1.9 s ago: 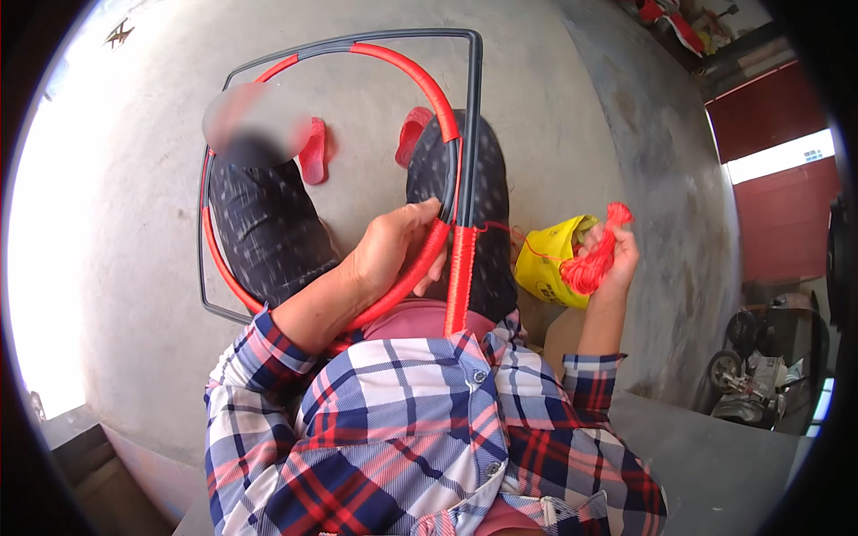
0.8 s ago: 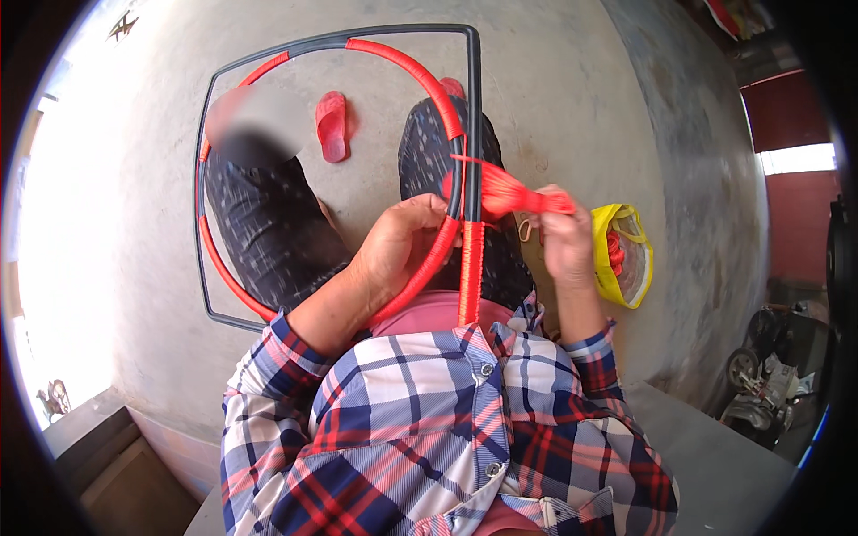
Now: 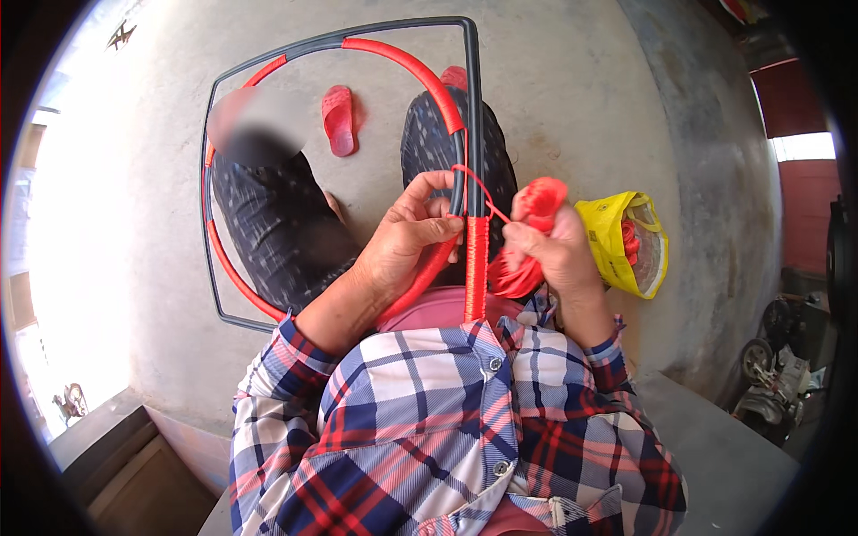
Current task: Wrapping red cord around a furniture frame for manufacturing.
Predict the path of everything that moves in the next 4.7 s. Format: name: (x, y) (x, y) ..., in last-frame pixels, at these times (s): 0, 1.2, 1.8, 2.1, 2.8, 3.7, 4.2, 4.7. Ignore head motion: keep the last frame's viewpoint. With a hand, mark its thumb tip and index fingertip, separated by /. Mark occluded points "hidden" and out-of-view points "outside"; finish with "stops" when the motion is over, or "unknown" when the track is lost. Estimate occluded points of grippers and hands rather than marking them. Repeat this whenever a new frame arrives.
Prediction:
bundle of red cord: (528, 239) (637, 227) (453, 189) (492, 182) (611, 227) (554, 243) (455, 174) (519, 187)
left hand: (457, 222)/(457, 178) (420, 168)/(449, 187) (388, 171)/(410, 181) (397, 176)/(419, 186) (436, 175)/(462, 178) (435, 209)/(440, 209) (422, 195)/(427, 181) (445, 208)/(456, 198)
right hand: (509, 226)/(519, 221) (661, 224)/(655, 191) (478, 197)/(484, 141) (519, 183)/(518, 163) (621, 196)/(609, 184) (541, 229)/(544, 228) (468, 175)/(479, 142) (559, 201)/(553, 170)

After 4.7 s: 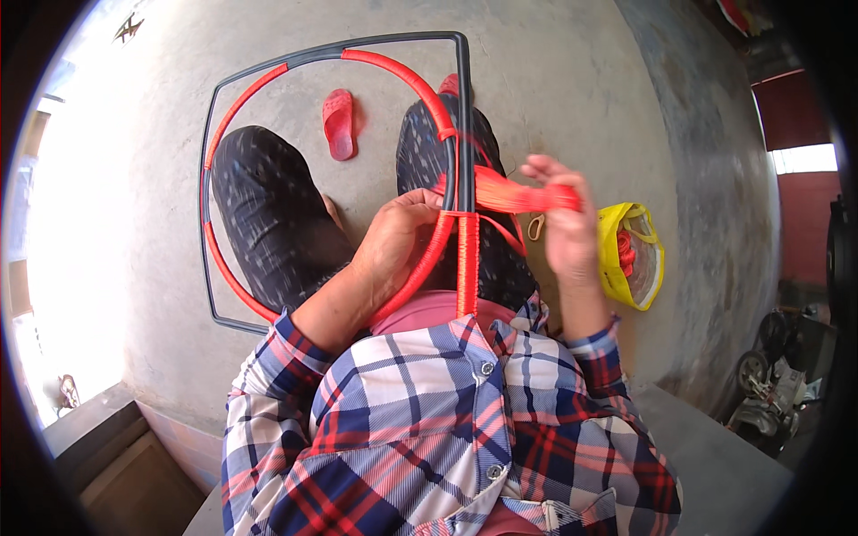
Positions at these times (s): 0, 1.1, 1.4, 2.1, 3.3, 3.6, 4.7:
bundle of red cord: (516, 196) (669, 228) (656, 235) (447, 209) (550, 236) (548, 255) (418, 162)
left hand: (442, 214)/(453, 206) (436, 195)/(442, 207) (417, 178)/(442, 192) (415, 201)/(426, 190) (438, 206)/(447, 210) (435, 217)/(438, 220) (448, 218)/(455, 201)
right hand: (555, 210)/(550, 179) (682, 184)/(679, 185) (681, 227)/(681, 197) (440, 224)/(436, 172) (537, 211)/(541, 224) (534, 239)/(539, 255) (467, 220)/(473, 193)

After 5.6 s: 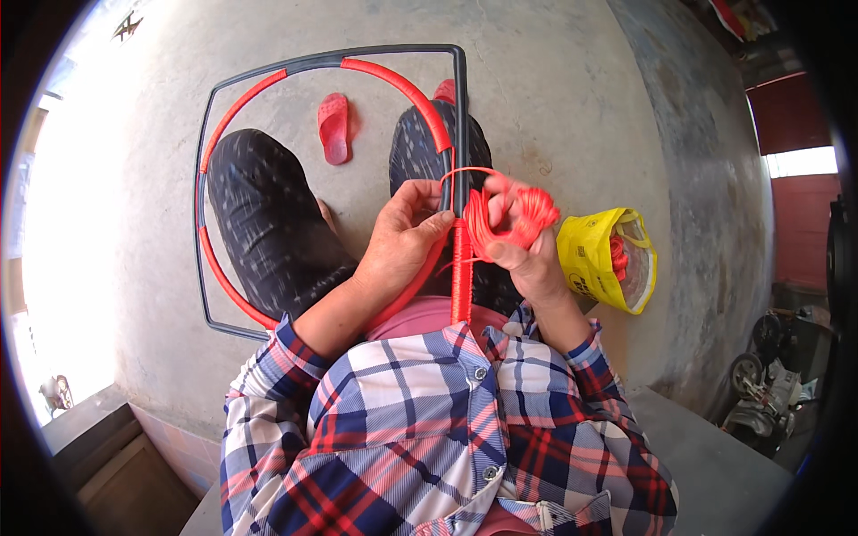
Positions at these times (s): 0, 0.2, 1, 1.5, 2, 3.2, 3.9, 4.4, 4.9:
bundle of red cord: (511, 218) (557, 224) (567, 225) (609, 238) (444, 214) (622, 237) (556, 265) (541, 197) (418, 153)
left hand: (450, 213)/(449, 194) (450, 211)/(449, 202) (448, 215)/(447, 208) (412, 176)/(442, 187) (402, 184)/(407, 177) (420, 178)/(452, 183) (437, 210)/(440, 218) (448, 209)/(453, 220) (433, 210)/(434, 200)
right hand: (495, 234)/(490, 199) (571, 223)/(563, 193) (560, 202)/(557, 192) (628, 241)/(624, 207) (490, 200)/(491, 163) (639, 214)/(636, 205) (551, 245)/(558, 257) (538, 188)/(543, 161) (477, 225)/(485, 206)

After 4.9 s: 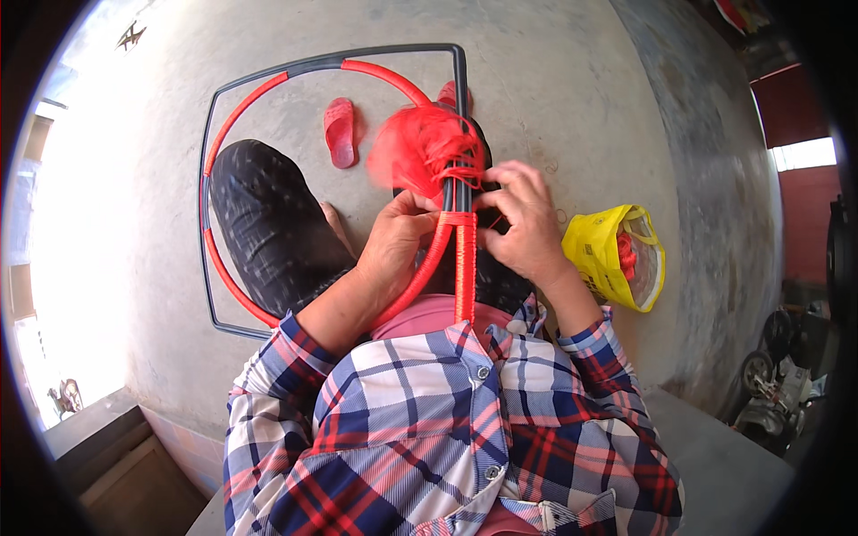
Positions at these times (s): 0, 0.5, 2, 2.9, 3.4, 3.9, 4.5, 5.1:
black metal frame with red-wrapped ring: (334, 194) (335, 194) (339, 193) (333, 197) (334, 192) (325, 192) (316, 164) (315, 175)
bundle of red cord: (420, 155) (647, 247) (507, 255) (551, 269) (526, 233) (550, 241) (540, 218) (492, 227)
left hand: (436, 211)/(437, 202) (441, 203)/(453, 195) (426, 182)/(459, 194) (413, 185)/(431, 183) (430, 188)/(450, 186) (445, 192)/(450, 211) (435, 184)/(438, 210) (429, 199)/(433, 210)
right hand: (480, 225)/(487, 206) (686, 230)/(677, 217) (477, 257)/(464, 215) (549, 241)/(557, 246) (507, 219)/(492, 197) (541, 217)/(548, 229) (517, 195)/(510, 193) (458, 203)/(462, 220)

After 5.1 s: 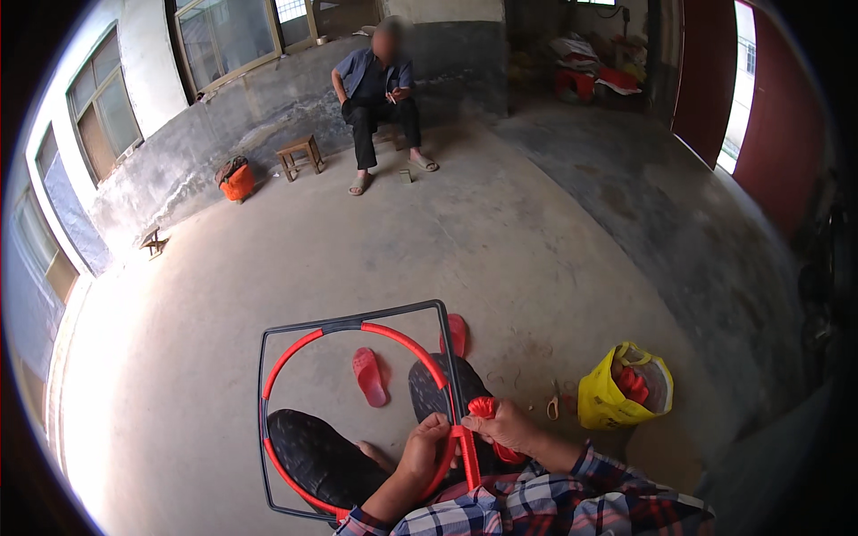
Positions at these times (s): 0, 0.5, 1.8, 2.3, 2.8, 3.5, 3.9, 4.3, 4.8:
bundle of red cord: (495, 426) (504, 419) (521, 391) (482, 423) (549, 386) (498, 443) (448, 422) (488, 392) (605, 369)
left hand: (445, 421)/(449, 428) (440, 428)/(447, 429) (435, 419)/(439, 415) (445, 428)/(441, 414) (444, 421)/(440, 421) (418, 411)/(440, 413) (411, 416)/(416, 416) (412, 415)/(419, 412) (422, 408)/(439, 399)
right hand: (465, 419)/(472, 429) (479, 412)/(489, 414) (558, 368)/(542, 365) (470, 421)/(469, 415) (539, 377)/(535, 368) (481, 446)/(465, 417) (462, 404)/(456, 371) (501, 384)/(496, 382) (603, 346)/(602, 347)

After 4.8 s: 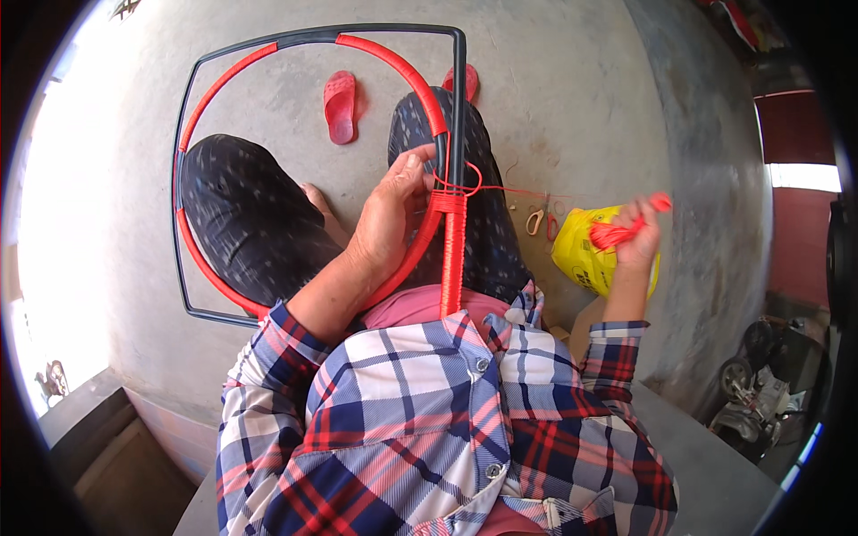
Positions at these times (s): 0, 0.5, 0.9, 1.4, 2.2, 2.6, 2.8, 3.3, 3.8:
bundle of red cord: (627, 225) (535, 215) (505, 216) (504, 222) (421, 141) (437, 166) (438, 167) (630, 223) (497, 221)
left hand: (412, 156)/(437, 152) (430, 179)/(437, 180) (435, 194)/(430, 209) (426, 197)/(423, 208) (410, 193)/(414, 177) (427, 190)/(446, 182) (425, 189)/(447, 185) (428, 184)/(434, 192) (437, 188)/(446, 181)
right hand: (640, 201)/(637, 200) (533, 176)/(537, 188) (481, 191)/(482, 199) (481, 201)/(481, 203) (473, 190)/(487, 168) (486, 197)/(483, 182) (483, 198)/(478, 169) (657, 191)/(644, 151) (476, 197)/(480, 191)

